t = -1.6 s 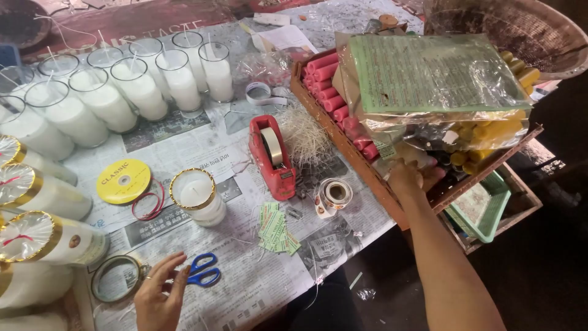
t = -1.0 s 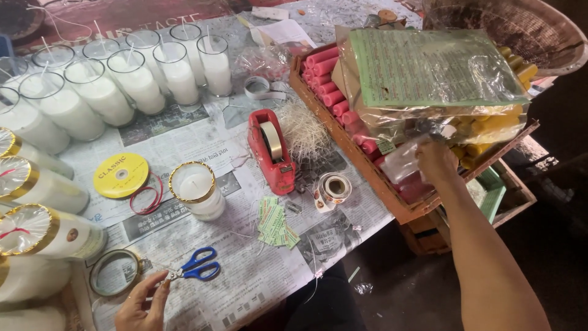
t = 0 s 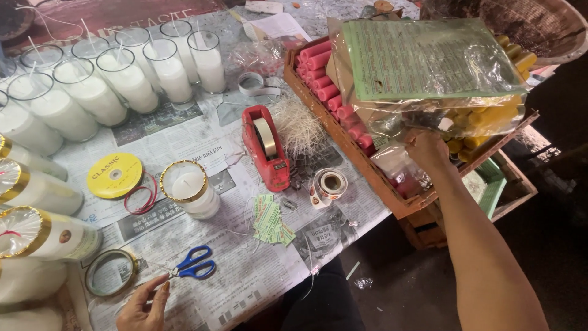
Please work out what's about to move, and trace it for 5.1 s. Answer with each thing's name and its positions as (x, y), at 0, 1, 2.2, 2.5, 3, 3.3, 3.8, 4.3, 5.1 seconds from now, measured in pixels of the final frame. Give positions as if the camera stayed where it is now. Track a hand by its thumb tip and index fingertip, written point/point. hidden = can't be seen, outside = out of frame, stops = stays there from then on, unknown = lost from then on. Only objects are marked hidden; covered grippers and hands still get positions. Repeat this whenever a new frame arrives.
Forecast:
clear plastic wrapping sleeve: (399, 161) (372, 178) (168, 278) (165, 265) (189, 278) (199, 271) (170, 271) (200, 270) (160, 248)
left hand: (164, 285)/(164, 276) (205, 263)/(204, 253) (181, 293)/(165, 311) (182, 283)/(177, 299) (210, 295)/(216, 291) (198, 295)/(185, 302) (144, 290)/(142, 271) (210, 295)/(194, 303) (139, 268)/(138, 241)
right hand: (407, 149)/(405, 145) (380, 158)/(383, 176) (167, 283)/(170, 281) (185, 279)/(168, 259) (201, 264)/(197, 257) (208, 244)/(204, 244) (185, 297)/(194, 280) (211, 239)/(210, 239) (176, 239)/(173, 210)

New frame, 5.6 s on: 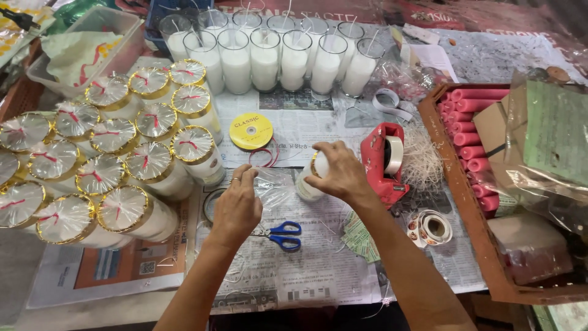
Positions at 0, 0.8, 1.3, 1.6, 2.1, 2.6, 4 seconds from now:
white glass candle with gold rim: (313, 178) (323, 200) (315, 205) (318, 194) (309, 186) (311, 183) (309, 176)
clear plastic wrapping sleeve: (273, 188) (297, 196) (297, 198) (305, 195) (303, 199) (308, 199) (310, 156)
left hand: (254, 202)/(256, 175) (305, 211)/(295, 190) (292, 213)/(292, 177) (296, 208)/(308, 177) (292, 201)/(285, 190) (292, 202)/(288, 191) (273, 120)/(265, 119)
right hand: (307, 179)/(315, 148) (333, 210)/(359, 189) (319, 225)/(341, 194) (309, 209)/(327, 175) (294, 166)/(317, 146) (321, 182)/(321, 185) (356, 142)/(354, 129)

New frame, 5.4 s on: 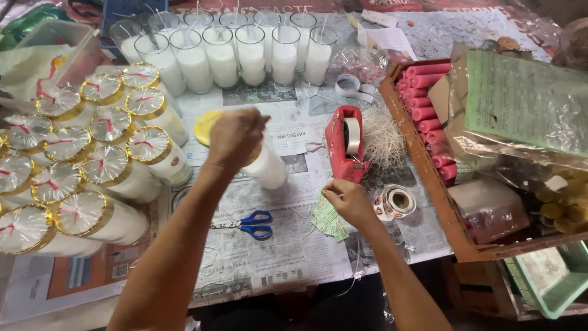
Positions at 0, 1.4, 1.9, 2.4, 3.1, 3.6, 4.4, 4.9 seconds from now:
white glass candle with gold rim: (265, 165) (274, 183) stops
clear plastic wrapping sleeve: (263, 160) (262, 185) stops
blue-handled scissors: (248, 224) (248, 224) (248, 225) (235, 237) stops
left hand: (266, 121)/(265, 127) (216, 212)/(203, 205) (223, 223)/(225, 221) (213, 241)/(221, 228) (201, 203)/(205, 199) (208, 163)/(205, 174) (230, 170)/(219, 154) (255, 176)/(252, 178)
right hand: (324, 193)/(322, 190) (325, 177)/(329, 179) (327, 176)/(329, 178) (327, 176)/(329, 177) (327, 176)/(329, 177) (330, 177)/(333, 177) (327, 173)/(331, 172) (298, 192)/(298, 161)

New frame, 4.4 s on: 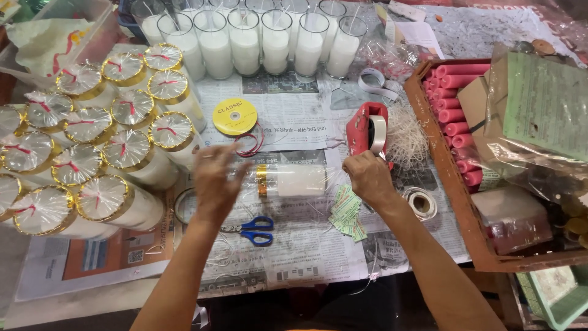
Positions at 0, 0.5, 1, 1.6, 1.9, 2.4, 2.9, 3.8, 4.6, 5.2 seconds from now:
left hand: (251, 162)/(241, 145) (274, 169)/(271, 171) (267, 179)/(265, 172) (263, 175)/(265, 176) (265, 176)/(265, 172) (265, 175)/(260, 178) (264, 180)/(259, 181) (262, 174)/(271, 163) (269, 201)/(278, 171) (271, 202)/(275, 170)
right hand: (346, 170)/(350, 170) (317, 188)/(318, 157) (320, 182)/(321, 166) (319, 186)/(318, 164) (321, 181)/(320, 172) (322, 177)/(325, 178) (323, 181)/(327, 180) (329, 176)/(330, 181) (399, 164)/(398, 164) (387, 158)/(385, 157)

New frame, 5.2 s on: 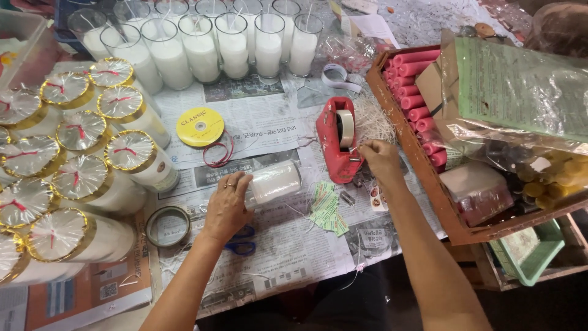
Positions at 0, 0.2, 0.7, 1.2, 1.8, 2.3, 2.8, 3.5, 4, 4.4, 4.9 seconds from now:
white glass candle with gold rim: (269, 184) (270, 183) (270, 185) (271, 184) (271, 185) (270, 185) (271, 185) (266, 188) (263, 193) (271, 191) (295, 165)
clear plastic wrapping sleeve: (264, 186) (264, 185) (264, 187) (266, 186) (266, 187) (265, 187) (265, 187) (257, 191) (255, 195) (265, 192) (295, 165)
left hand: (251, 211)/(250, 178) (251, 211)/(251, 177) (251, 211)/(252, 176) (251, 211)/(253, 177) (250, 213)/(252, 179) (250, 213)/(251, 180) (252, 212)/(251, 178) (248, 217)/(238, 179) (250, 218)/(231, 179) (264, 181)/(250, 172) (298, 161)/(287, 143)
right hand: (359, 152)/(358, 152) (363, 168)/(362, 169) (306, 168)/(304, 162) (284, 169)/(288, 164) (351, 134)/(353, 132) (357, 152)/(358, 154) (344, 187)/(344, 188) (246, 188)/(246, 181) (238, 179)/(244, 170) (277, 211)/(277, 209) (280, 173)/(290, 165)

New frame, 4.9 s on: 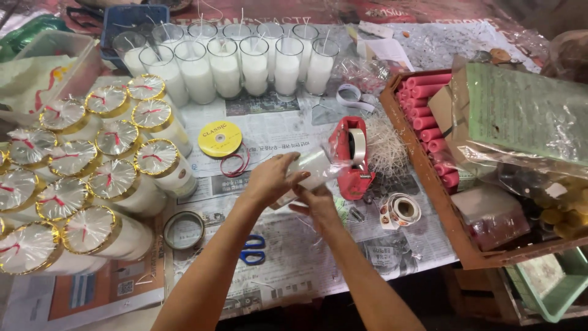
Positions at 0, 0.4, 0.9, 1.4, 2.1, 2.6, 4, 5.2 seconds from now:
white glass candle with gold rim: (305, 177) (280, 184) (275, 189) (277, 192) (281, 189) stops
clear plastic wrapping sleeve: (305, 177) (280, 184) (275, 189) (277, 190) (281, 186) stops
left hand: (308, 173)/(299, 155) (274, 200)/(265, 176) (281, 168)/(280, 153) (270, 177)/(283, 167) (283, 178)/(280, 171) (282, 178)/(278, 172) (282, 176)/(280, 174) (276, 180)/(275, 178)
right hand: (291, 184)/(300, 177) (274, 209)/(288, 176) (275, 196)/(281, 178) (284, 178)/(282, 178) (367, 166)/(369, 167) (369, 189)/(368, 191) (288, 181)/(289, 176) (275, 169)/(278, 161)

